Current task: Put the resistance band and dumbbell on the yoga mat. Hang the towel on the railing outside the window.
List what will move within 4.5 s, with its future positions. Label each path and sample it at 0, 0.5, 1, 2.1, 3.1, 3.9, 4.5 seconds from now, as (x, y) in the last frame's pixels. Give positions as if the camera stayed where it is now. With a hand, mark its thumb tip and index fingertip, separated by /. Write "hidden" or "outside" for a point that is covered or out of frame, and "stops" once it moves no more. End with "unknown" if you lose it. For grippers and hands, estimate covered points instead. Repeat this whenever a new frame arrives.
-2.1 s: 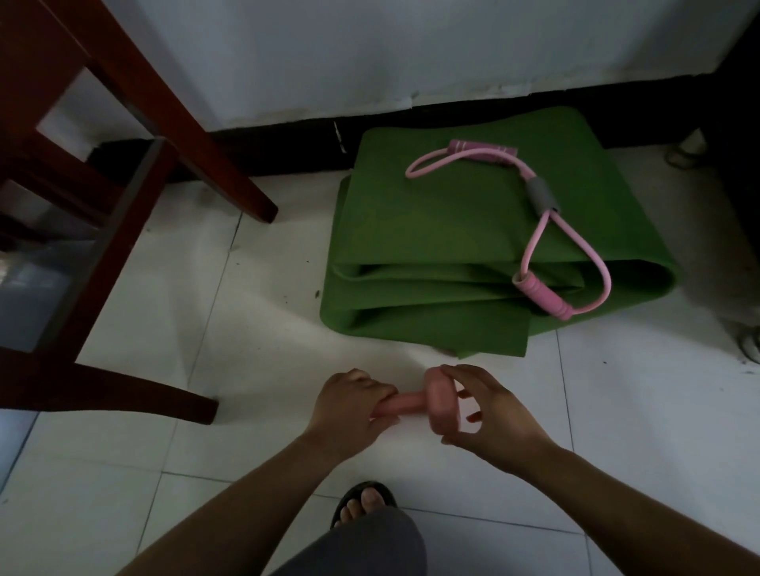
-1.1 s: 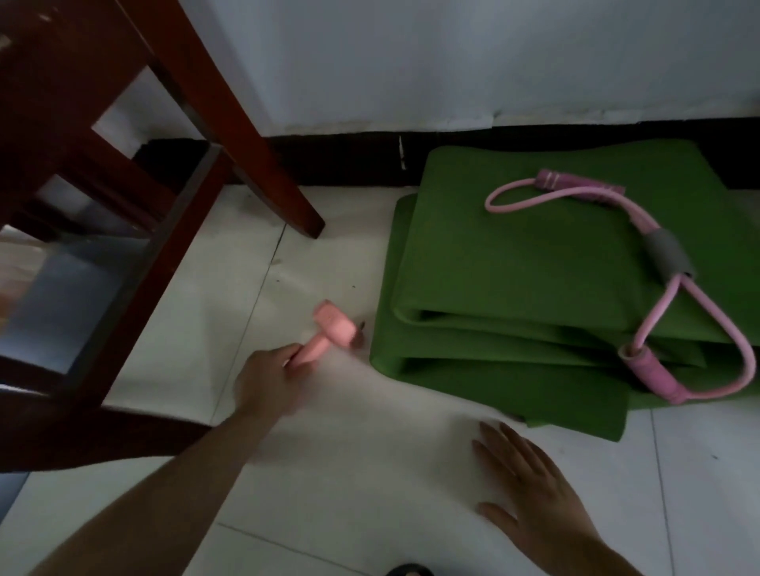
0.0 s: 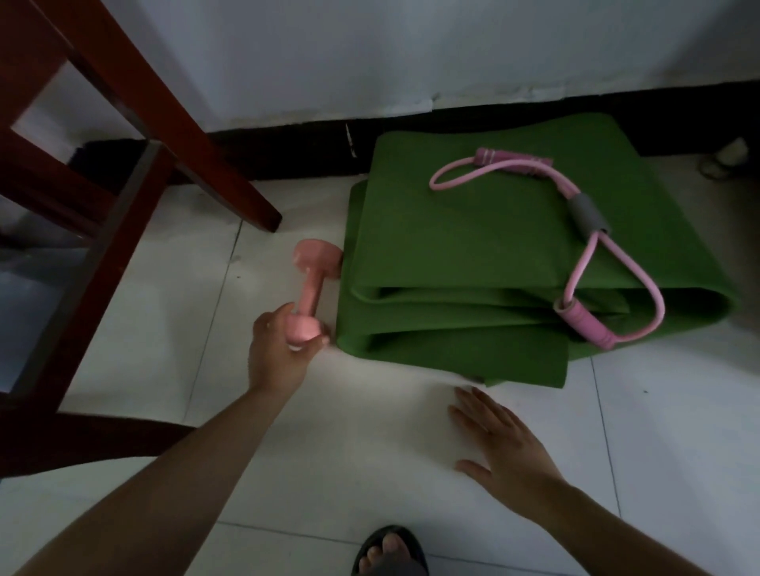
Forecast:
left hand: (324, 339)/(293, 305) (330, 341)/(305, 298) (430, 342)/(400, 292) unknown
right hand: (457, 489)/(454, 419) (473, 462)/(471, 398) (559, 458)/(552, 405) unknown

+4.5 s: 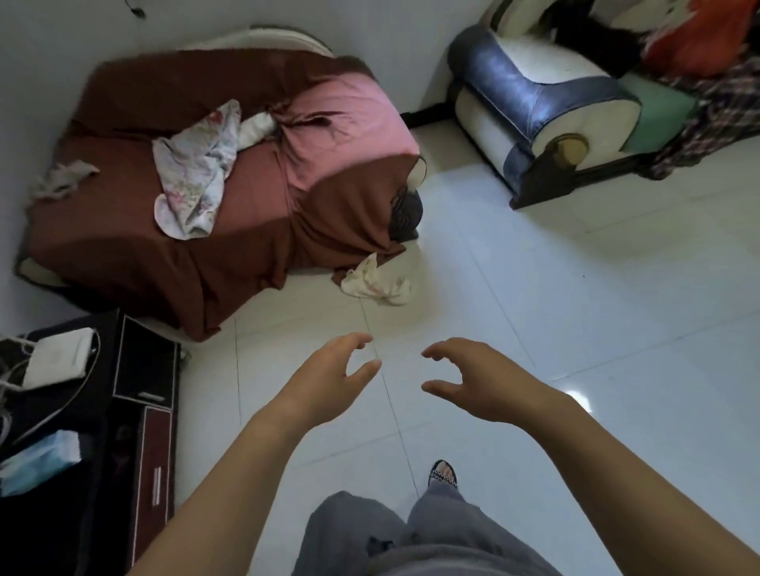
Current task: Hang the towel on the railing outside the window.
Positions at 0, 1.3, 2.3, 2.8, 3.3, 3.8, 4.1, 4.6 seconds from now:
cream towel: (375, 284) (375, 284) (380, 266) (415, 160) (483, 73) (498, 39) (487, 6) outside
left hand: (380, 358)/(374, 331) (371, 225)/(368, 226) (383, 269)/(380, 269) (398, 152)/(398, 152) (467, 61)/(460, 55) (487, 33)/(484, 26) outside outside
right hand: (420, 382)/(418, 347) (387, 220)/(389, 218) (402, 264)/(398, 261) (420, 139)/(419, 128) (493, 10)/outside outside outside outside

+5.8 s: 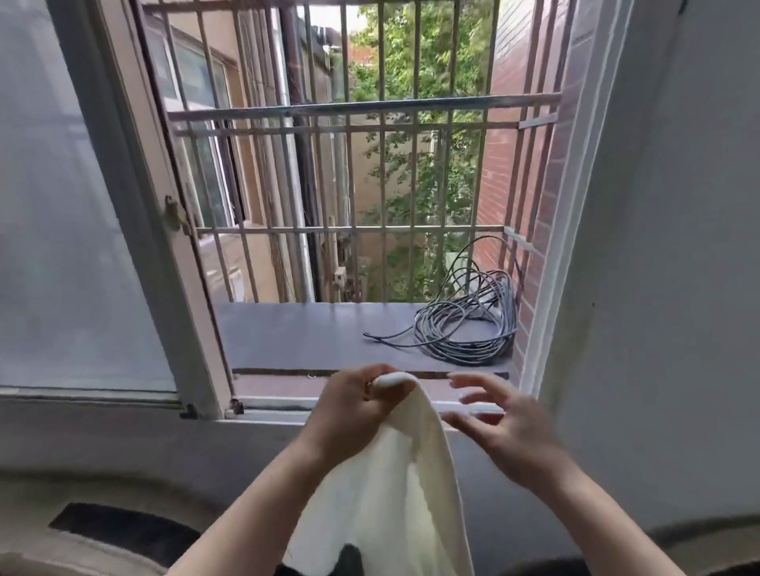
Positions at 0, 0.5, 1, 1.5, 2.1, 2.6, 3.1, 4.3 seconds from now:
cream towel: (389, 487) (369, 372) (371, 318) (371, 266) (373, 218) (390, 175) (390, 145) (393, 130)
left hand: (411, 383)/(411, 391) (386, 320)/(388, 317) (347, 305)/(337, 322) (336, 242)/(343, 240) (340, 159)/(340, 163) (368, 128)/(370, 127) (365, 91)/(368, 94) (390, 95)/(389, 95)
right hand: (443, 415)/(446, 379) (385, 330)/(394, 328) (398, 266)/(406, 267) (414, 227)/(422, 225) (419, 165)/(427, 161) (418, 116)/(426, 110) (421, 82)/(428, 76) (417, 84)/(421, 75)

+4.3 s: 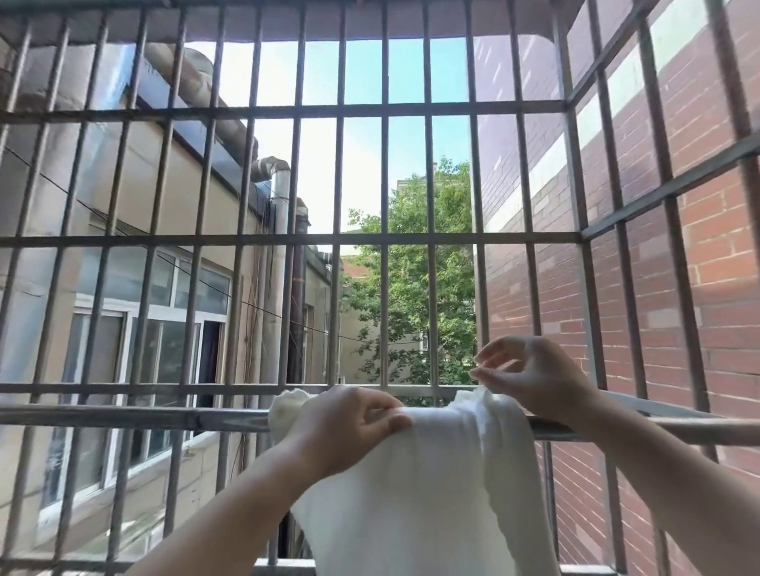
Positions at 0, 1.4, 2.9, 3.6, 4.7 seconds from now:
cream towel: (425, 487) (441, 473) (408, 464) (416, 492) (451, 504)
left hand: (416, 410)/(411, 397) (386, 426)/(383, 404) (384, 368)/(384, 368) (444, 405)/(450, 396) (455, 397)/(448, 402)
right hand: (470, 380)/(478, 365) (476, 386)/(484, 385) (438, 382)/(439, 378) (455, 435)/(467, 407) (517, 413)/(513, 396)

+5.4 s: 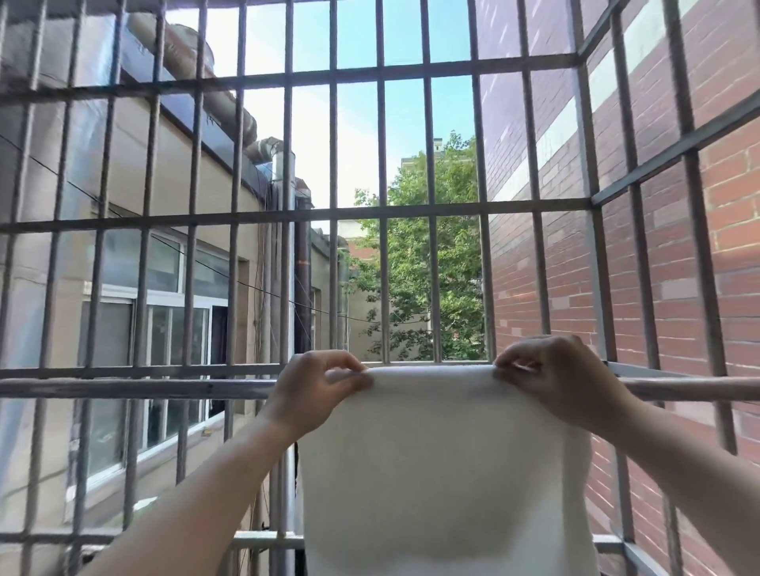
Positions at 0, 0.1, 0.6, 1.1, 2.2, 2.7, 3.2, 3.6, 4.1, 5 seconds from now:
cream towel: (442, 473) (440, 467) (444, 469) (444, 471) (441, 458) (423, 459) (422, 478) (426, 495) (432, 542) (432, 542)
left hand: (373, 379)/(366, 376) (373, 366)/(367, 366) (388, 376)/(386, 379) (388, 389)/(381, 382) (362, 403)/(366, 374) (345, 364)/(346, 364) (344, 396)/(343, 376) (339, 432)/(335, 374) (330, 480)/(331, 409) unknown
right hand: (496, 377)/(496, 374) (490, 362)/(489, 359) (488, 358)/(488, 350) (483, 399)/(481, 384) (498, 419)/(481, 377) (482, 379)/(485, 370) (479, 408)/(477, 382) (477, 417)/(474, 374) (436, 508)/(428, 431) unknown

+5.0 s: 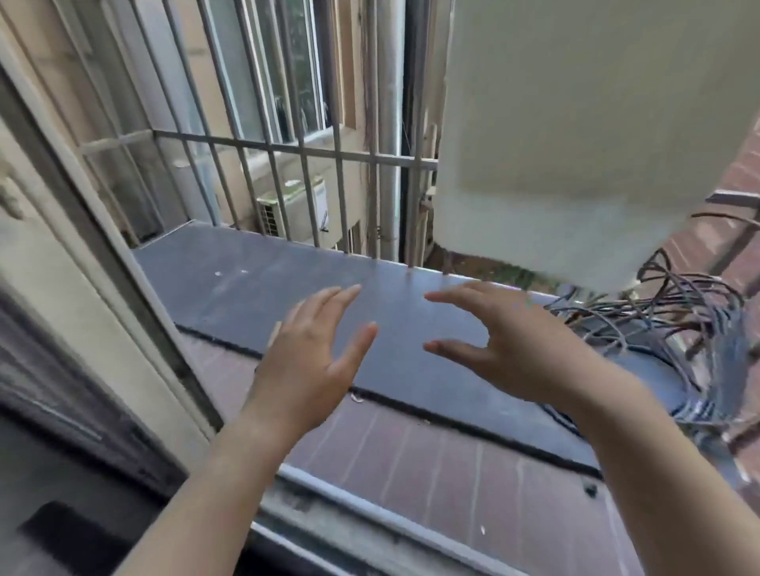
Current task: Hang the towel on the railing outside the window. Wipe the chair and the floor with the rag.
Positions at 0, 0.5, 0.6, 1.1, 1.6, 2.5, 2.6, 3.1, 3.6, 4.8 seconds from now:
left hand: (370, 326)/(360, 285) outside outside unknown
right hand: (421, 343)/(419, 290) outside/(341, 557) outside unknown

